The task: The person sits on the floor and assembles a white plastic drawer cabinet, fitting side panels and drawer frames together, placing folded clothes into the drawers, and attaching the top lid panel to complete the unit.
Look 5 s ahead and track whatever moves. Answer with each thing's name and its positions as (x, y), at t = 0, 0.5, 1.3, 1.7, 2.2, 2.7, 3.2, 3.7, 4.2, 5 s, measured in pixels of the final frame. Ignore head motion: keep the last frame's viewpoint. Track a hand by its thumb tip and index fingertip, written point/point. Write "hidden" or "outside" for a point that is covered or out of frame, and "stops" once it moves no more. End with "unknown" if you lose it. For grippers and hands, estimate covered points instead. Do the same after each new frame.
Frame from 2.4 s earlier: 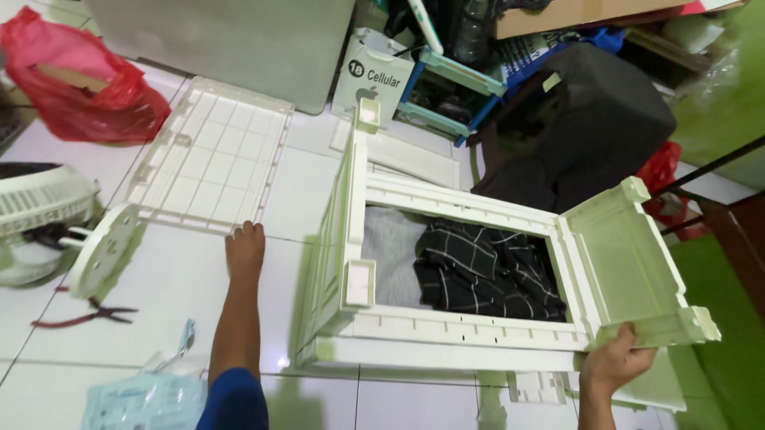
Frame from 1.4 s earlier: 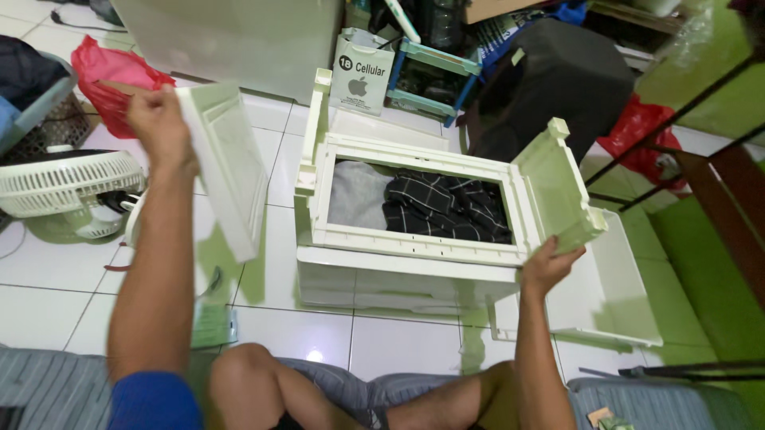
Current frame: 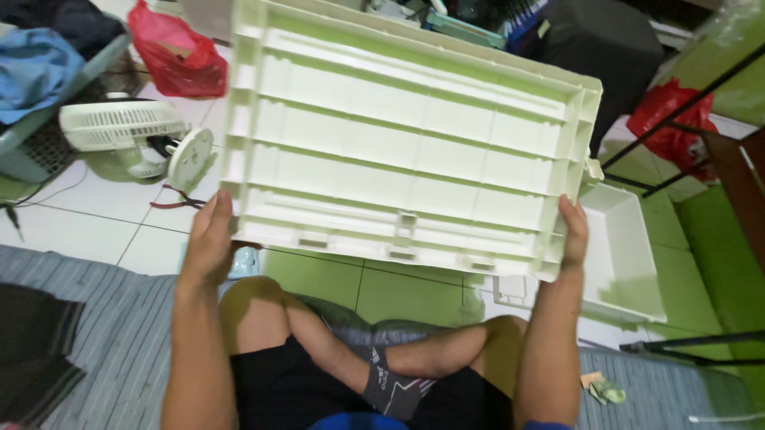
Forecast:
white plastic cabinet lid: (404, 141) (416, 158) (388, 162) (393, 246) (442, 306) (445, 309) (440, 315) (416, 306) (411, 267) (414, 258)
left hand: (229, 198)/(249, 193) (260, 199)/(279, 194) (255, 227)/(261, 204) (219, 231)/(241, 230) (360, 281)/(367, 259) (393, 236)/(397, 234) (392, 245)/(392, 242) (368, 246)/(374, 244) (348, 191)/(361, 195) (345, 201)/(357, 208)
right hand: (562, 198)/(549, 178) (578, 195)/(564, 185) (575, 194)/(564, 180) (544, 207)/(531, 197) (519, 202)/(505, 193) (491, 195)/(502, 168) (442, 190)/(453, 186) (563, 230)/(559, 223) (540, 183)/(545, 180) (621, 186)/(619, 166)

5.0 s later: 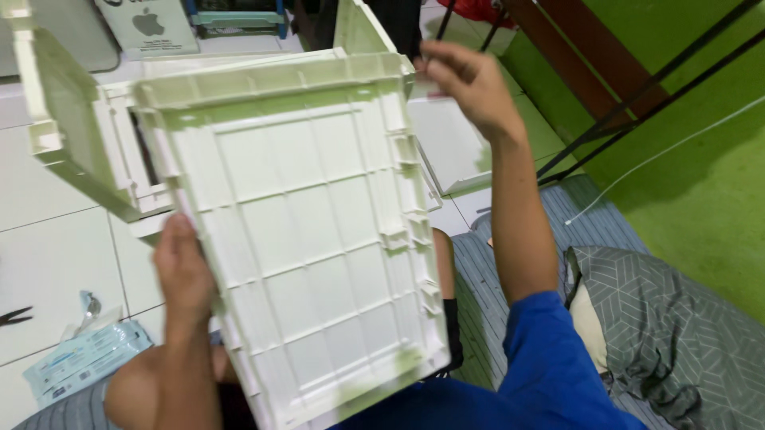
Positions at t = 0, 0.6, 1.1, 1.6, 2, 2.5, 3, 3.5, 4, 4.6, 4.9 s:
white plastic cabinet lid: (296, 233) (318, 182) (367, 113) outside outside outside (215, 27) (214, 17) (220, 6) outside outside
left hand: (181, 221)/(204, 218) (203, 217)/(223, 195) (230, 189)/(223, 163) (142, 141)/(159, 113) outside/(31, 53) (34, 105)/(49, 82) (53, 129)/(57, 110) (16, 113)/(50, 130) (8, 89)/(45, 103) outside outside
right hand: (432, 72)/(424, 52) (443, 189)/(429, 166) (497, 141)/(483, 121) outside (331, 2)/outside (295, 63)/(278, 49) (342, 62)/(322, 52) (324, 50)/(308, 46) (332, 49)/(319, 48) outside outside

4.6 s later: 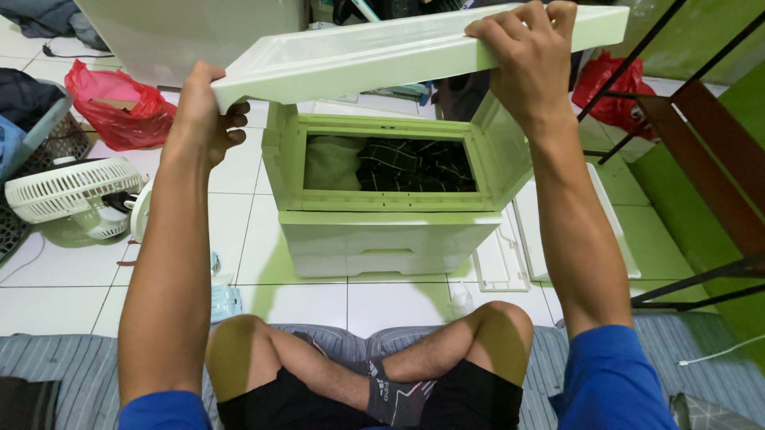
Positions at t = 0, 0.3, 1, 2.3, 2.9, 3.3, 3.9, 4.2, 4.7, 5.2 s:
white plastic cabinet lid: (412, 50) (421, 49) (401, 91) (405, 92) (410, 91) (412, 94) (411, 96) (416, 102) (413, 97) (416, 94)
left hand: (221, 70)/(236, 87) (233, 67)/(245, 87) (250, 116)/(262, 102) (259, 97)/(257, 122) (265, 104)/(262, 137) (267, 111)/(274, 131) (267, 114)/(270, 134) (277, 122)/(284, 132) (273, 116)/(284, 123) (278, 117)/(289, 123)
right hand: (504, 44)/(482, 42) (512, 56)/(491, 49) (476, 138)/(468, 137) (275, 154)/(274, 130) (272, 141)/(269, 132) (274, 142)/(270, 126) (275, 153)/(274, 156) (275, 164)/(270, 165) (276, 157)/(277, 169) (280, 167)/(281, 166)

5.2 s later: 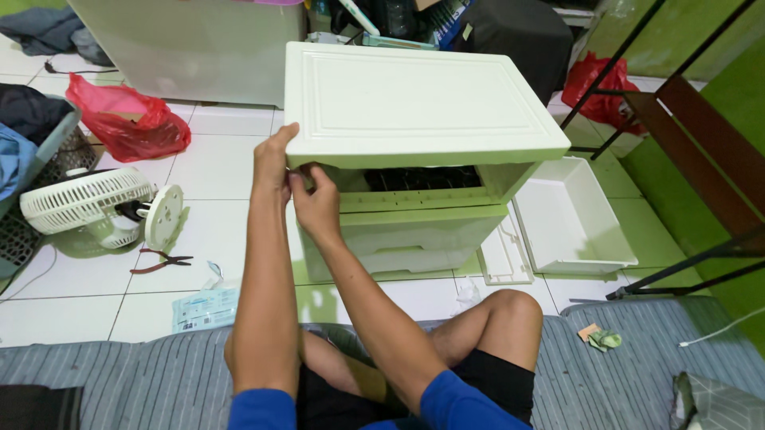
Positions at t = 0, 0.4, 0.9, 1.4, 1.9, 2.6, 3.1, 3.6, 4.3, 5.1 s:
white plastic cabinet lid: (416, 100) (419, 102) (422, 101) (423, 108) (420, 111) (417, 113) (402, 111) (392, 125) (391, 140) (350, 110)
white plastic drawer cabinet: (406, 213) (406, 213) (406, 213) (406, 213) (406, 213) (406, 213) (406, 213) (406, 213) (413, 211) (363, 195)
left hand: (292, 125)/(301, 130) (292, 127)/(303, 134) (298, 127)/(303, 136) (295, 133)/(298, 144) (286, 133)/(288, 147) (284, 139)/(285, 151) (271, 144)/(275, 146) unknown
right hand: (294, 172)/(294, 171) (298, 171)/(303, 166) (304, 161)/(302, 154) (306, 168)/(309, 155) (297, 170)/(300, 160) (298, 179)/(301, 166) (291, 176)/(295, 167) (447, 251)/(442, 255) (392, 270)/(439, 248) (411, 269)/(440, 253)

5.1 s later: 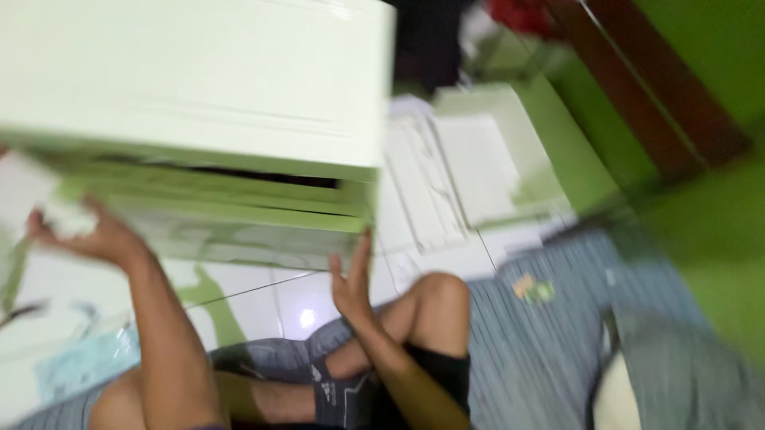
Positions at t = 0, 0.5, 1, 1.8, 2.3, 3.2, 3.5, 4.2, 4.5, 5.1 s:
white plastic cabinet lid: (191, 72) (275, 38) (345, 73) (258, 64) (114, 77) (27, 69) stops
white plastic drawer cabinet: (221, 203) (243, 193) (247, 205) (266, 213) (128, 216) (89, 213) stops
long narrow white plastic panel: hidden hidden (136, 98) (136, 98) (136, 98) (136, 98) (277, 40) (293, 49) (367, 91) outside
left hand: (103, 187)/(31, 187) (137, 136)/(95, 140) (340, 269)/(305, 263) (177, 226)/(125, 199) (195, 284)/(170, 278) (342, 190)/(322, 139) (333, 189)/(318, 140) (362, 232)/(334, 208) (352, 190)/(353, 183) (206, 134)/(195, 112)
right hand: (330, 256)/(362, 229) (379, 194)/(409, 175) (422, 155)/(435, 137) (401, 165)/(426, 140) (281, 254)/(300, 200) (307, 110)/(317, 78) (302, 100)/(300, 83) (351, 140)/(359, 135) (422, 206)/(427, 204) (426, 257)/(425, 233)

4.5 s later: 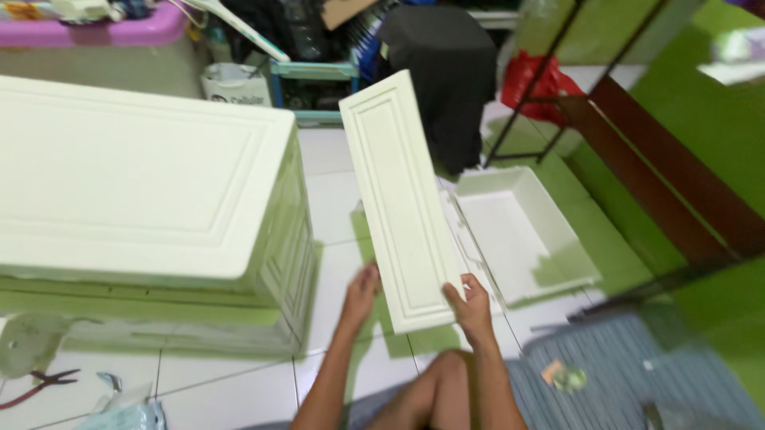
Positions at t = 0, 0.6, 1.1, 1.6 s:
long narrow white plastic panel: (400, 201) outside (75, 377) (75, 369)
left hand: (376, 268)/(377, 259) (258, 230)/(251, 210) outside outside
right hand: (443, 285)/(448, 282) (448, 340)/(446, 315) (330, 361)/(328, 355) (274, 384)/(260, 380)

